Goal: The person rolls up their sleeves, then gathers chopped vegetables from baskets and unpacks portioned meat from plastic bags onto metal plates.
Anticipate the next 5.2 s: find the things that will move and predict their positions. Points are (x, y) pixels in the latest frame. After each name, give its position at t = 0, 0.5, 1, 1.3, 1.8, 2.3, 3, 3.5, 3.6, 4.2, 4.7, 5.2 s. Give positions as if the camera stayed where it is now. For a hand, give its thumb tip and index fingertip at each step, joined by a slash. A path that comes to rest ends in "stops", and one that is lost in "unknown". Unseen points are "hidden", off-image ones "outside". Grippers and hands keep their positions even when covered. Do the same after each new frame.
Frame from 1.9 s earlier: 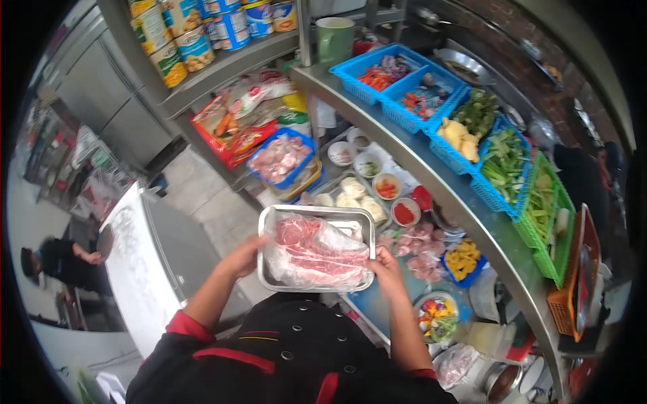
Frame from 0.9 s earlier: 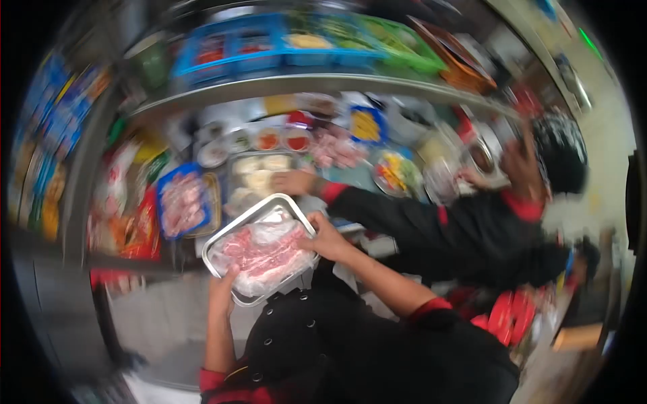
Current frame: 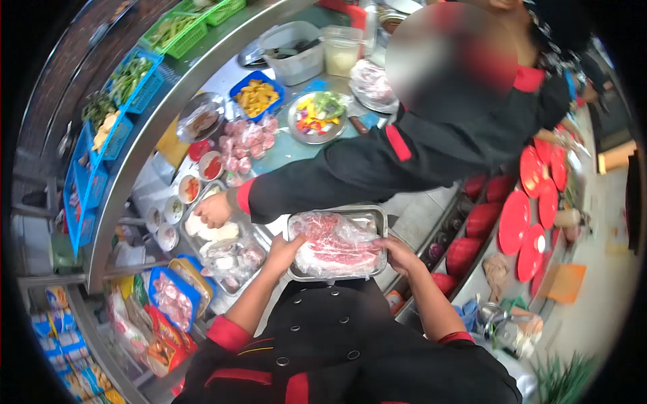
rectangular metal tray with wrapped meat slab: (337, 243) (370, 283) (414, 259) (420, 231) (419, 197) (408, 169) (410, 132) hidden hidden hidden hidden hidden
round metal plate with large labeled meat bag: (374, 85) (374, 85) (374, 85) (374, 85) (374, 85) (374, 85) (374, 85) (374, 85) (374, 85) (374, 85) (379, 87) (396, 68)
left hand: (307, 234)/(301, 230) (356, 255)/(356, 251) (371, 222)/(369, 221) (355, 210)/(352, 209) (352, 169)/(351, 154) (350, 170)/(352, 154) (347, 166)/(346, 147) (342, 176)/(341, 154) (342, 175)/(342, 154) (349, 161)/(347, 143) (308, 156)/(307, 153) (312, 168)/(308, 167)
right hand: (374, 242)/(368, 233) (404, 299)/(397, 295) (423, 286)/(418, 281) (428, 256)/(419, 253) (427, 215)/(421, 216) (412, 182)/(407, 184) (413, 140)/(411, 144) (386, 115)/(384, 119) (382, 116)/(382, 120) (420, 141)/(419, 144) (402, 107)/(400, 109) (418, 86)/(416, 85)

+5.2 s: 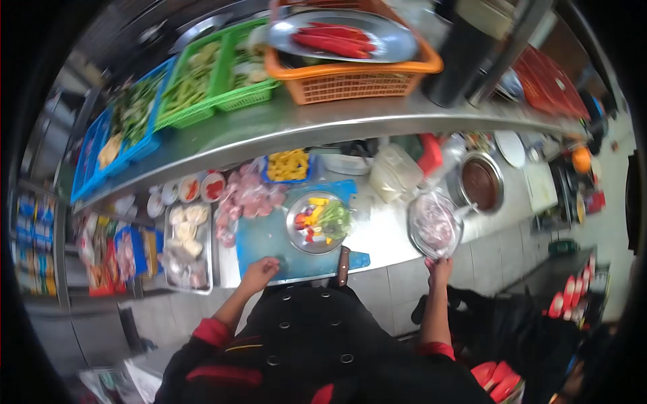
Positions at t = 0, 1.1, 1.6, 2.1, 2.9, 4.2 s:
cleaver with wooden handle: (346, 247) (358, 242) (370, 231) stops
small tied bag of meat: (226, 234) (216, 235) (208, 231) (235, 246) (212, 252) (224, 242)
left hand: (276, 266)/(276, 261) (226, 245)/(224, 233) (210, 234)/(211, 228) (224, 244)/(231, 244) (190, 258)/(196, 258) (154, 254)/(158, 252)
right hand: (441, 254)/(442, 250) (340, 265)/(347, 249) (350, 255)/(352, 238) (246, 258)/(247, 237) (212, 251)/(214, 245) (206, 163)/(209, 153)

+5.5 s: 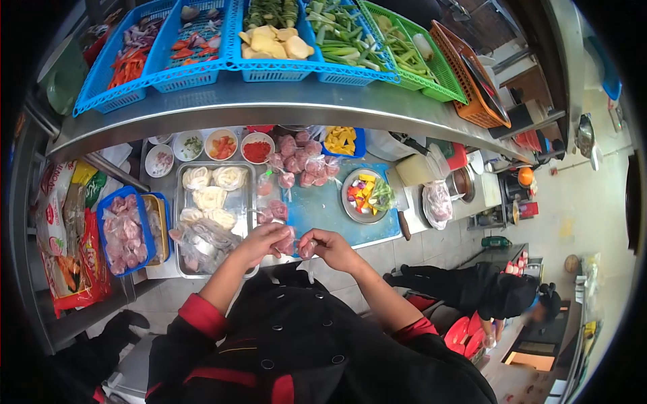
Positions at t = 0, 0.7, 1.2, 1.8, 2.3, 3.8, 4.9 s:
small tied bag of meat: (295, 245) (262, 193) (274, 187) stops
left hand: (286, 226)/(292, 231) (252, 209)/(247, 192) (218, 235)/(218, 226) (245, 229)/(244, 220) (315, 220)/(310, 210) (410, 213)/(404, 206) (514, 217)/(514, 200)
right hand: (311, 251)/(302, 244) (313, 228)/(309, 215) (301, 228)/(299, 209) (329, 195)/(336, 175) (530, 167)/(533, 162) (598, 171)/(599, 167) (569, 186)/(579, 177)

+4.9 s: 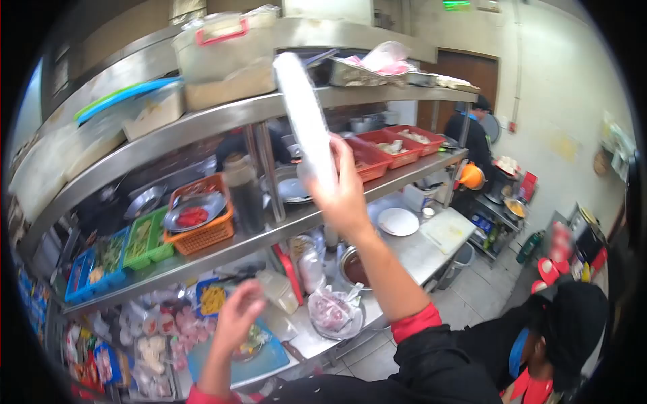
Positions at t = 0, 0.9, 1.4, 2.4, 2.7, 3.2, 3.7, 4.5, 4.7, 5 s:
white roll of plastic bags: (305, 123) (263, 322) (259, 331) hidden hidden hidden hidden hidden hidden hidden
clear empty plastic bag: hidden (208, 299) (175, 349) (191, 367) (198, 374) (157, 390) (153, 381) (155, 373) (150, 365) (154, 368)
left hand: (260, 305)/(254, 285) (155, 260)/(169, 260) (85, 302)/(94, 313) (172, 370)/(180, 379) (179, 366)/(184, 370) (148, 389)/(152, 389) (142, 379)/(145, 377) (141, 369)/(147, 368) (130, 364)/(136, 364) (147, 373)/(148, 374)
right hand: (313, 177)/(330, 137) (269, 319)/(257, 315) (246, 330)/(245, 331) (348, 35)/(349, 27) (213, 340)/(200, 327) (161, 390)/(153, 382) (164, 384)/(160, 380) (151, 370)/(153, 370) (164, 360)/(164, 362) (163, 350)/(162, 352)

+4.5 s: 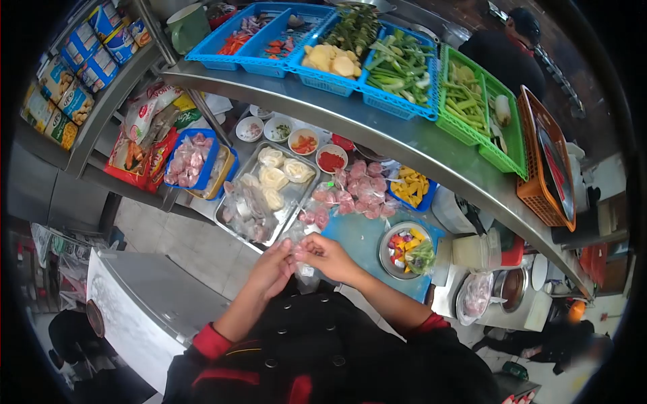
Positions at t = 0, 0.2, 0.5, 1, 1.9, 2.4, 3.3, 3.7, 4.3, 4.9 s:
clear empty plastic bag: (304, 258) (306, 239) (312, 245) (282, 248) (274, 189) (316, 167) (337, 181) (336, 192) (311, 228) (287, 193)
small clear bag of sliced pork: hidden hidden hidden hidden hidden hidden (179, 158) (159, 140) (322, 203) (392, 236)
left hand: (282, 239)/(292, 239) (263, 219)/(273, 225) (276, 236)/(276, 234) (231, 228)/(239, 232) (267, 161)/(272, 159) (302, 170)/(305, 171) (190, 158)/(188, 153) (156, 141)/(158, 135) (313, 196)/(319, 195) (393, 229)/(396, 231)
right hand: (301, 253)/(301, 247) (322, 234)/(317, 233) (331, 220)/(324, 218) (319, 191)/(327, 186) (372, 239)/(379, 227) (340, 226)/(358, 204) (336, 194)/(356, 164) (360, 217)/(365, 208) (318, 211)/(332, 196) (398, 235)/(398, 225)

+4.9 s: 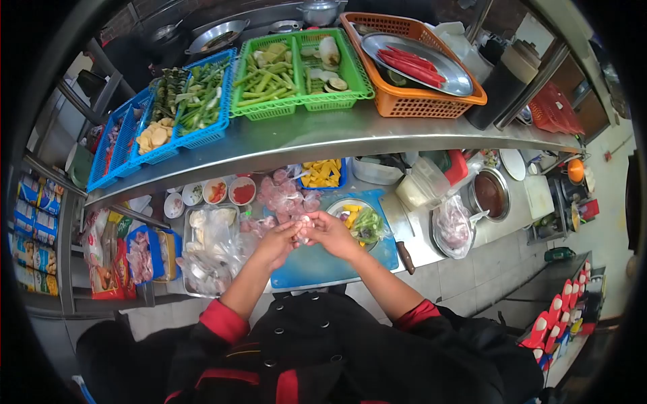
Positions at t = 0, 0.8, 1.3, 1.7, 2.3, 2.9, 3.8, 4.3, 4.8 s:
small clear bag of sliced pork: (302, 229) (342, 216) (336, 219) (323, 208) (296, 236) (265, 244) (119, 248) hidden hidden
blue tub of bagged meat portions: (144, 255) (144, 255) (144, 255) (144, 255) (144, 255) (144, 255) (144, 255) (125, 259) (128, 258)
small bag of grayish seafood: hidden hidden hidden hidden hidden hidden hidden (157, 259) (172, 252)
left hand: (299, 222)/(305, 223) (327, 205)/(332, 208) (325, 203)/(329, 208) (302, 193)/(310, 191) (281, 219)/(284, 216) (237, 258)/(242, 261) (135, 281)/(144, 287) (130, 279)/(138, 281) (147, 279)/(160, 287)
right hand: (305, 226)/(304, 216) (355, 204)/(341, 203) (353, 218)/(348, 217) (353, 206)/(348, 206) (350, 207)/(345, 196) (273, 242)/(270, 227) (120, 252)/(125, 238) (158, 274)/(163, 262) (174, 258)/(170, 245)

